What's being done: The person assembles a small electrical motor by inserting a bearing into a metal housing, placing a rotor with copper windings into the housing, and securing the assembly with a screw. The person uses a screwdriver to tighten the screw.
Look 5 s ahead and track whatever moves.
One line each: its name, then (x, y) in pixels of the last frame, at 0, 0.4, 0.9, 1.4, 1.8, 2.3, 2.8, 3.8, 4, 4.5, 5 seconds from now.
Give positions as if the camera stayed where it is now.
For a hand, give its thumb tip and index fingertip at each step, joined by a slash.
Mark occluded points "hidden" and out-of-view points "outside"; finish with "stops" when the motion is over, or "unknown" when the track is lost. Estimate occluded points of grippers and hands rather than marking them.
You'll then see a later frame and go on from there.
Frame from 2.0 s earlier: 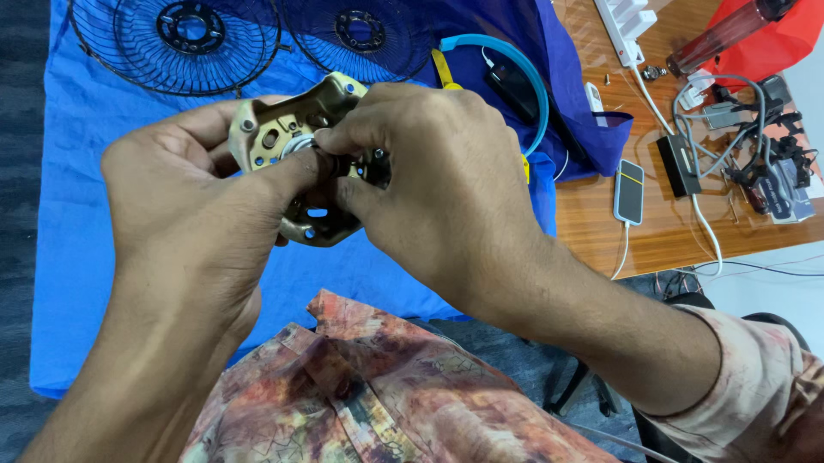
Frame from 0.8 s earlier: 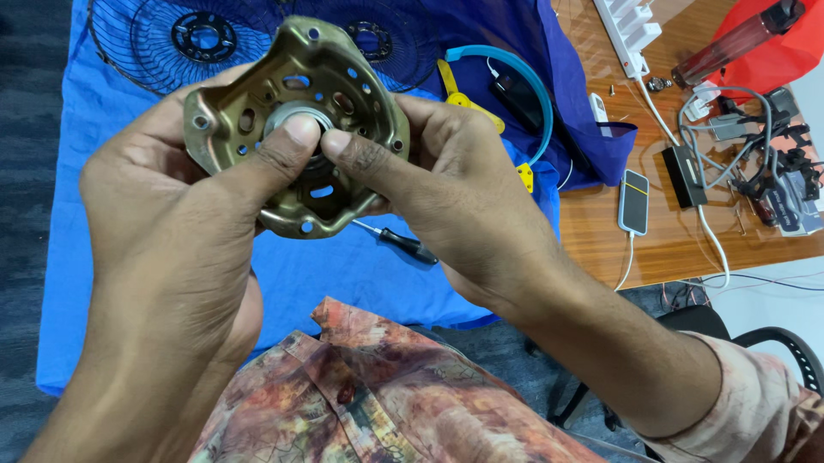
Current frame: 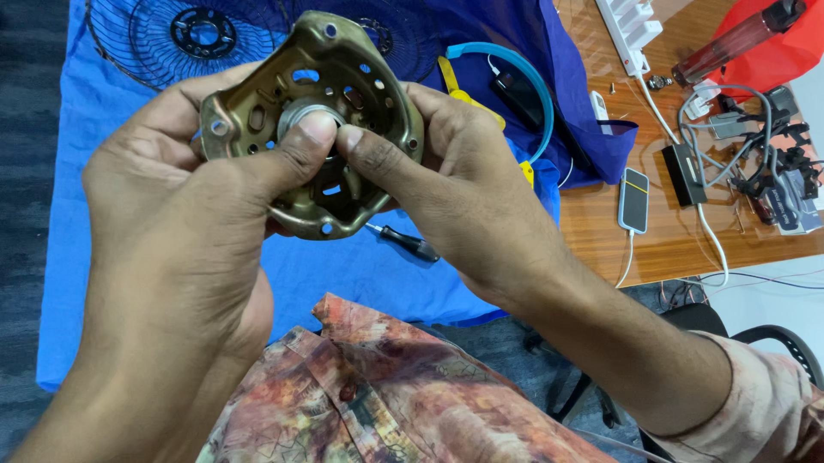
brass-coloured metal motor housing: (312, 126) (321, 129) (325, 138) (328, 149) (318, 159) (312, 160) (310, 141) (324, 131) (320, 130) (318, 123) (315, 106)
round silver bearing with coiled retainer: (312, 130) (323, 134) (327, 143) (331, 164) (323, 173) (317, 172) (315, 152) (325, 134) (324, 134) (323, 127) (323, 105)
left hand: (312, 126)/(292, 85) (321, 132)/(327, 120) (336, 126)/(336, 117) (329, 141)/(331, 146) (322, 155)/(326, 157) (304, 149)/(329, 170) (306, 159)/(320, 171) (313, 166)/(326, 122) (308, 171)/(330, 116) (307, 150)/(323, 111) (297, 96)/(313, 88)
right hand: (344, 132)/(327, 118) (353, 144)/(341, 116) (354, 147)/(338, 119) (356, 156)/(336, 162) (340, 166)/(320, 146) (341, 162)/(325, 176) (339, 154)/(337, 124) (320, 157)/(322, 111) (328, 160)/(328, 108) (329, 157)/(323, 74) (320, 140)/(322, 47)

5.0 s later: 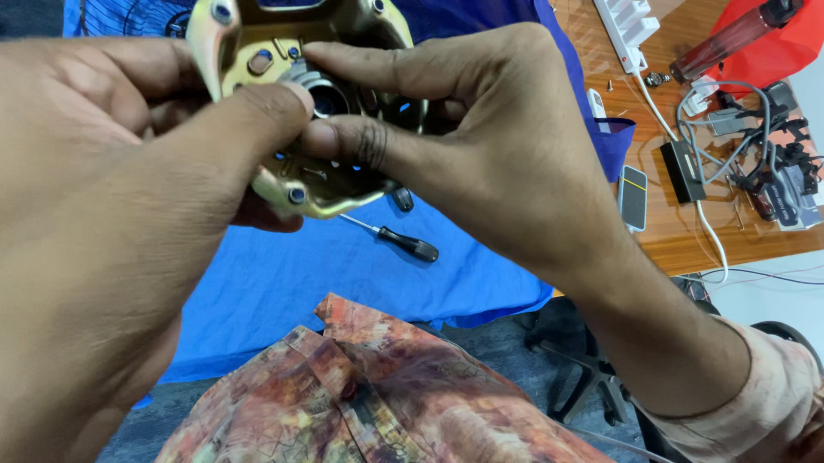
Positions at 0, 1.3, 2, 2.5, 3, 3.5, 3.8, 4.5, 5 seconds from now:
brass-coloured metal motor housing: (309, 100) (291, 104) (303, 142) (305, 186) (311, 189) (316, 185) (312, 180) (297, 175) (293, 184)
round silver bearing with coiled retainer: (317, 99) (304, 99) (303, 139) (303, 184) (301, 184) (309, 182) (302, 176) (290, 169) (290, 180)
left hand: (291, 89)/(307, 83) (284, 91)/(288, 50) (292, 138)/(296, 113) (310, 181)/(305, 169) (310, 178)/(300, 159) (312, 176)/(300, 141) (308, 163)/(301, 134) (301, 168)/(293, 136) (303, 167)/(288, 153)
right hand: (314, 133)/(316, 42) (308, 144)/(298, 44) (314, 168)/(298, 91) (335, 151)/(341, 118) (313, 158)/(288, 151) (318, 142)/(306, 142) (309, 137)/(290, 132) (330, 165)/(303, 148) (316, 167)/(295, 148)

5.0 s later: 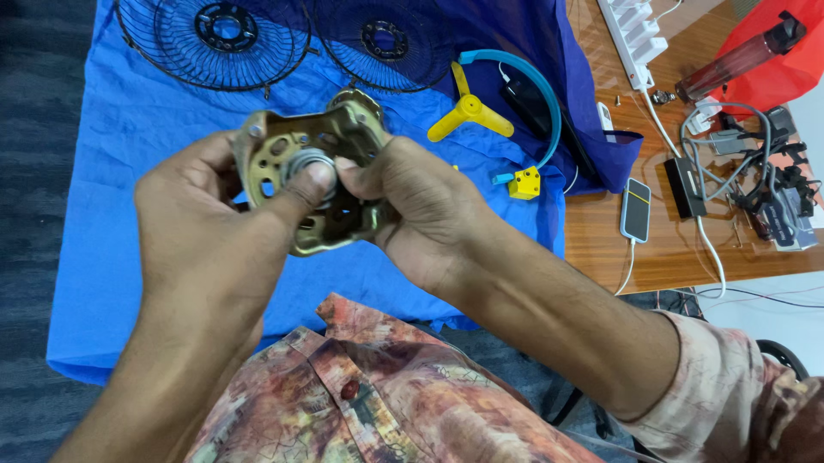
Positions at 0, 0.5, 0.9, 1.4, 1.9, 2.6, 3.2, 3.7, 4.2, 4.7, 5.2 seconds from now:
brass-coloured metal motor housing: (313, 179) (285, 170) (262, 171) (237, 149) (259, 144) (254, 154) (244, 180) (251, 172) (272, 191) (272, 187) (270, 172)
round silver bearing with coiled retainer: (310, 175) (288, 167) (269, 173) (251, 158) (253, 148) (257, 162) (240, 180) (248, 172) (270, 196) (268, 194) (274, 180)
left hand: (325, 163)/(310, 149) (297, 163)/(270, 139) (266, 166)/(263, 157) (246, 140)/(230, 132) (270, 110)/(222, 111) (269, 140)/(214, 138) (255, 165)/(221, 156) (247, 162)/(218, 160) (225, 155)/(251, 178) (183, 176)/(235, 175) (223, 185)/(259, 164)
right hand: (336, 163)/(316, 144) (318, 168)/(302, 152) (293, 166)/(304, 112) (281, 172)/(362, 82) (299, 156)/(307, 123) (289, 165)/(283, 138) (271, 177)/(273, 156) (272, 195)/(289, 151) (296, 211)/(293, 180) (276, 209)/(283, 181) (275, 200)/(281, 160)

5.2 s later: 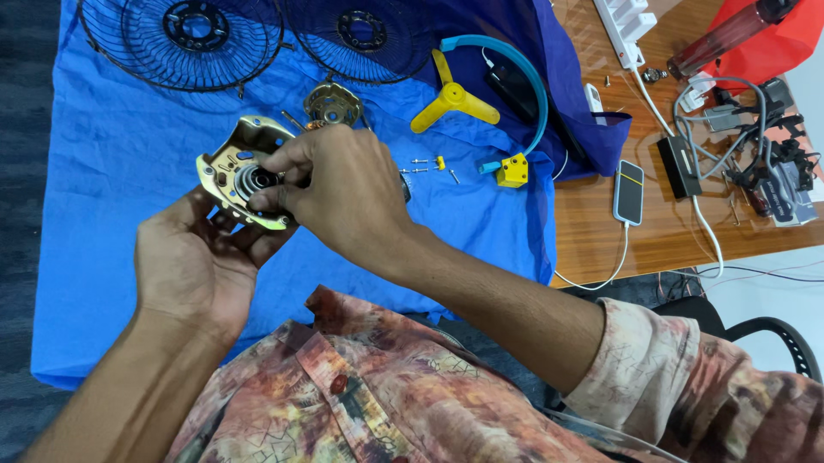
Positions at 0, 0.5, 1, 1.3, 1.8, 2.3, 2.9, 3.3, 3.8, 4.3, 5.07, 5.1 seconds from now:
brass-coloured metal motor housing: (252, 174) (276, 185) (309, 176) (311, 173) (324, 201) (329, 226) (339, 226) (330, 218) (311, 187) (299, 191) (295, 201) (295, 201)
left hand: (206, 189)/(242, 166) (230, 181)/(253, 174) (283, 160)/(285, 155) (288, 175)/(275, 159) (305, 185)/(311, 184) (320, 211)/(325, 211) (324, 204)/(337, 209) (320, 205)/(336, 199) (311, 183)/(322, 177) (296, 178)/(308, 169) (307, 202)/(298, 187) (307, 201)/(299, 187)
right hand: (258, 202)/(263, 161) (279, 190)/(296, 214) (312, 125)/(291, 152) (330, 134)/(299, 149) (345, 154)/(312, 170) (335, 172)/(313, 194) (352, 158)/(329, 178) (366, 133)/(353, 140) (302, 255)/(312, 125) (293, 261)/(301, 138) (307, 264)/(282, 149) (308, 264)/(284, 150)

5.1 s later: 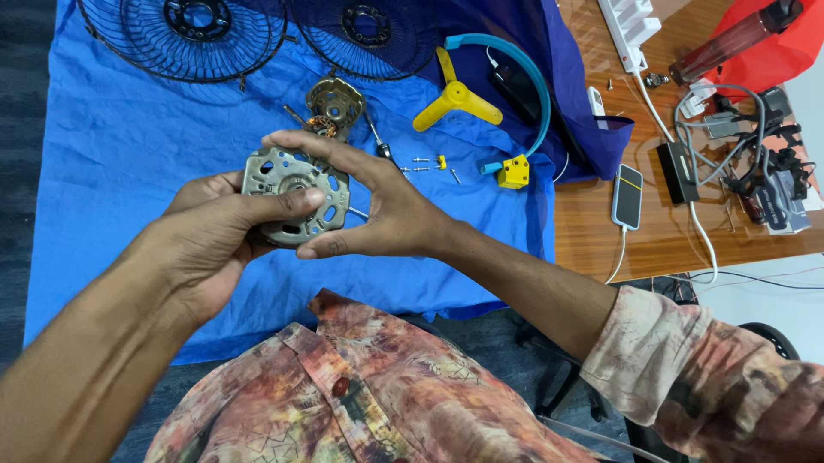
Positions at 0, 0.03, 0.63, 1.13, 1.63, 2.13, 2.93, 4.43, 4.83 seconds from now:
brass-coloured metal motor housing: (296, 195) (296, 195) (302, 207) (302, 228) (270, 233) (267, 231) (270, 201) (271, 170) (266, 168)
black-handled flat-tip screwdriver: (364, 216) (364, 216) (364, 216) (364, 216) (364, 216) (352, 203) (348, 170) (327, 160) (317, 156)
left hand: (308, 197)/(300, 182) (308, 196)/(300, 182) (293, 190)/(304, 187) (302, 218)/(303, 217) (275, 220)/(273, 217) (273, 220)/(274, 213) (279, 190)/(281, 182) (296, 183)/(293, 156) (293, 179)/(292, 153)
right hand: (307, 259)/(285, 143) (308, 259)/(287, 143) (315, 265)/(285, 158) (313, 281)/(286, 183) (328, 228)/(320, 181) (352, 205)/(344, 192) (325, 159)/(317, 174) (329, 169)/(349, 176) (323, 164)/(343, 172)

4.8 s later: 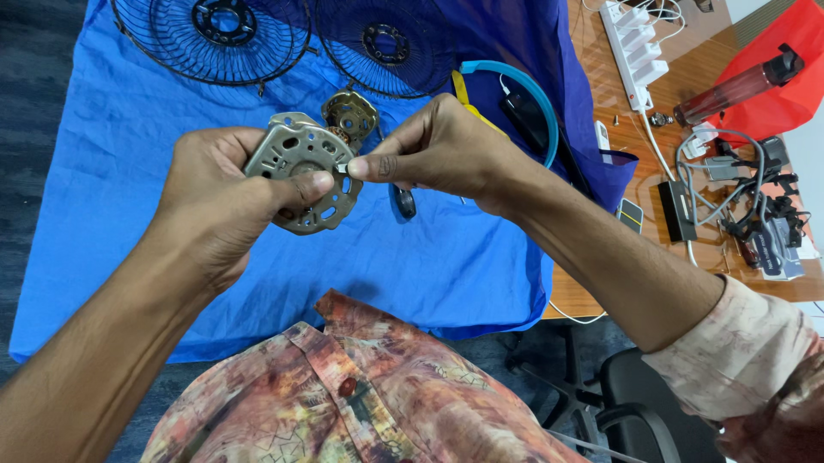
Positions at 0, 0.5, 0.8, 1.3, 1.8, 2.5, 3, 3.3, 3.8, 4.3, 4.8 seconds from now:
brass-coloured metal motor housing: (304, 174) (307, 176) (308, 193) (313, 207) (314, 200) (309, 197) (313, 201) (320, 199) stops
black-handled flat-tip screwdriver: (399, 165) (402, 169) (404, 177) (417, 188) (419, 188) (443, 191) (449, 196) (450, 195) (447, 191) (448, 180) (447, 183)
left hand: (328, 186)/(329, 162) (332, 188)/(331, 164) (326, 209)/(325, 184) (322, 224)/(328, 204) (323, 205)/(331, 191) (321, 208)/(329, 181) (324, 206)/(331, 188) (331, 203)/(339, 186) (330, 199)/(336, 180) (327, 201)/(337, 184) (331, 207)/(339, 183)
right hand: (357, 175)/(372, 184) (360, 178)/(375, 186) (361, 189)/(372, 196) (368, 204)/(376, 202) (364, 202)/(389, 210) (356, 206)/(390, 212) (362, 192)/(392, 211) (364, 192)/(393, 206) (360, 192)/(399, 202) (363, 196)/(400, 202) (365, 202)/(402, 205)

